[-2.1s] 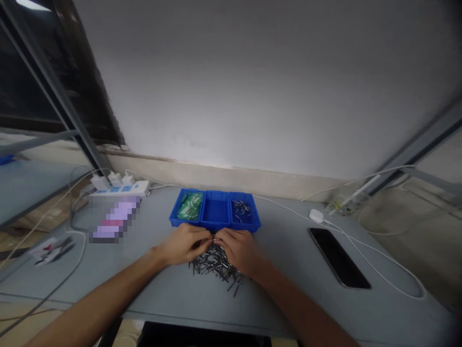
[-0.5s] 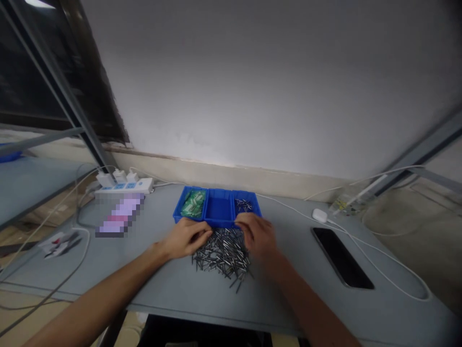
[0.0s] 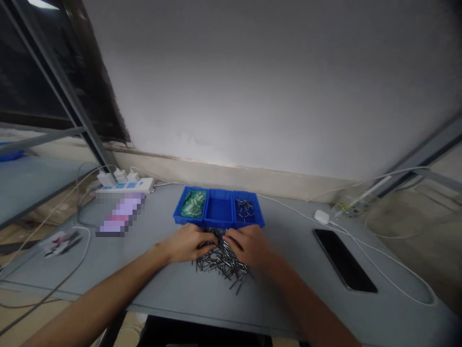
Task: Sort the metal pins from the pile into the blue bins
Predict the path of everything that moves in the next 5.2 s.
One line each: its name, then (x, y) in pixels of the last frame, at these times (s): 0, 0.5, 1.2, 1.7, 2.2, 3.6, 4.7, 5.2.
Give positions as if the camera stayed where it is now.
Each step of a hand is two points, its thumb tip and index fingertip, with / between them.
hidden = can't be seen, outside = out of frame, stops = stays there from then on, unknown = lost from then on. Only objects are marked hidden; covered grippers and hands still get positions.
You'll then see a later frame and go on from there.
left hand: (213, 246)/(215, 246) (212, 242)/(213, 243) (215, 240)/(220, 235) (216, 242)/(216, 244) (215, 239)/(216, 241) (215, 239)/(217, 241) (213, 237)/(220, 236) (214, 237)/(221, 234)
right hand: (226, 237)/(228, 241) (224, 244)/(227, 243) (222, 236)/(222, 238) (223, 235)/(221, 238) (219, 237)/(219, 240) (221, 237)/(223, 245) (234, 242)/(229, 247) (230, 239)/(225, 244)

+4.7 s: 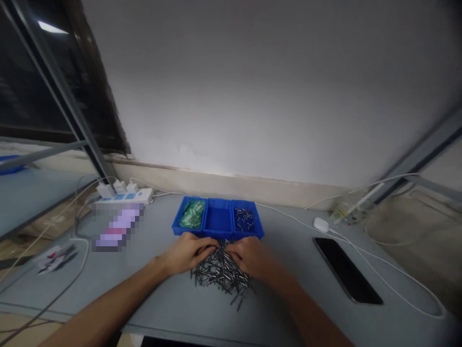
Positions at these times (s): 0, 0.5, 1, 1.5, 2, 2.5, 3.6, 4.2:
right hand: (234, 255)/(229, 260) (230, 252)/(226, 256) (222, 250)/(218, 253) (220, 249)/(219, 252) (221, 248)/(218, 251) (221, 246)/(219, 252) (256, 217)/(256, 208) (232, 263)/(231, 265)

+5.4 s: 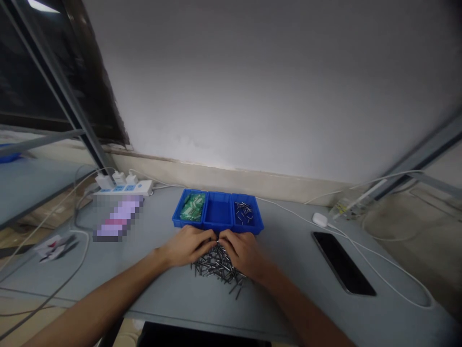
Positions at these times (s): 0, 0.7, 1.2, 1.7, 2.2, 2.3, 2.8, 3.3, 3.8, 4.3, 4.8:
metal pin: (217, 240) (217, 240) (218, 238) (250, 214) hidden hidden hidden hidden hidden hidden hidden
left hand: (215, 244)/(213, 246) (214, 242)/(213, 245) (213, 240)/(212, 243) (211, 233)/(209, 236) (213, 242)/(217, 241) (212, 242)/(215, 242) (211, 245)/(215, 245) (211, 244)/(214, 245) (213, 241)/(220, 235) (214, 238)/(215, 240) (214, 239)/(216, 241)
right hand: (220, 240)/(220, 243) (220, 239)/(221, 243) (221, 236)/(222, 241) (253, 215)/(247, 217) (225, 240)/(225, 242) (220, 246)/(224, 247) (223, 243)/(224, 244) (223, 245)/(224, 247) (227, 235)/(229, 237) (221, 236)/(219, 239) (221, 235)/(219, 241)

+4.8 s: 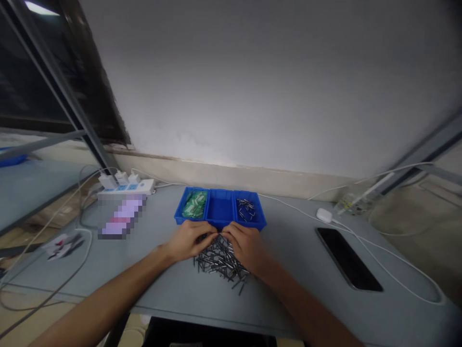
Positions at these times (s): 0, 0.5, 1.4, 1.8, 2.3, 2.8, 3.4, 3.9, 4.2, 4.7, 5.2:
metal pin: hidden hidden hidden hidden (220, 234) (220, 235) (232, 225) hidden hidden hidden hidden
left hand: (216, 235)/(218, 237) (216, 233)/(218, 234) (214, 241)/(214, 243) (214, 240)/(216, 240) (215, 238)/(215, 241) (216, 238)/(216, 240) (213, 232)/(215, 233) (214, 242)/(211, 244) (211, 245)/(207, 247) (213, 243)/(213, 245) (215, 238)/(217, 239)
right hand: (223, 232)/(222, 237) (230, 227)/(228, 233) (223, 241)/(219, 244) (224, 238)/(223, 242) (224, 235)/(222, 236) (222, 235)/(221, 238) (238, 223)/(236, 229) (236, 224)/(234, 225) (222, 244)/(222, 244) (222, 241)/(222, 246) (221, 238)/(218, 241)

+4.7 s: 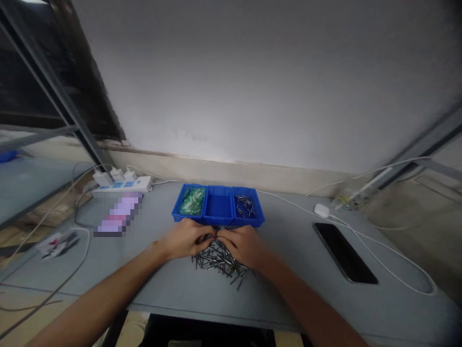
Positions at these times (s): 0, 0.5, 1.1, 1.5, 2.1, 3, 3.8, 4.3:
left hand: (211, 240)/(211, 241) (213, 235)/(215, 236) (214, 231)/(214, 233) (212, 230)/(215, 231) (213, 232)/(215, 235) (210, 239)/(210, 240) (214, 234)/(216, 233) (214, 236)/(220, 235)
right hand: (220, 237)/(220, 243) (219, 235)/(216, 238) (224, 229)/(223, 236) (225, 227)/(224, 234) (228, 227)/(220, 232) (224, 230)/(222, 232) (222, 233)/(222, 237) (218, 233)/(217, 232)

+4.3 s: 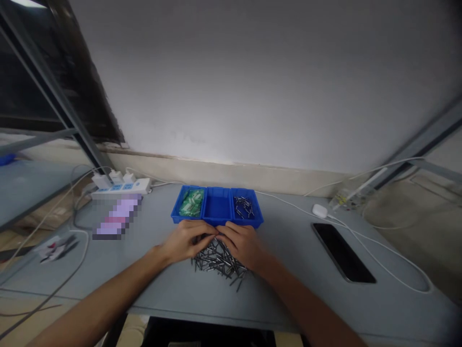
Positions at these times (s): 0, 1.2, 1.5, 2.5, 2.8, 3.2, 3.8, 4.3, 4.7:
metal pin: hidden hidden hidden hidden hidden (216, 232) (215, 235) (219, 230) (243, 207)
left hand: (214, 237)/(219, 236) (211, 229)/(214, 229) (213, 233)/(216, 235) (207, 243)/(207, 247) (210, 238)/(211, 239) (211, 236)/(212, 239) (212, 238)/(213, 240) (211, 233)/(212, 236) (209, 232)/(210, 234)
right hand: (218, 234)/(216, 233) (224, 227)/(219, 230) (221, 231)/(216, 235) (217, 249)/(217, 251) (217, 246)/(215, 249) (222, 235)/(218, 237) (217, 233)/(217, 241) (229, 226)/(224, 232) (246, 210)/(241, 208)

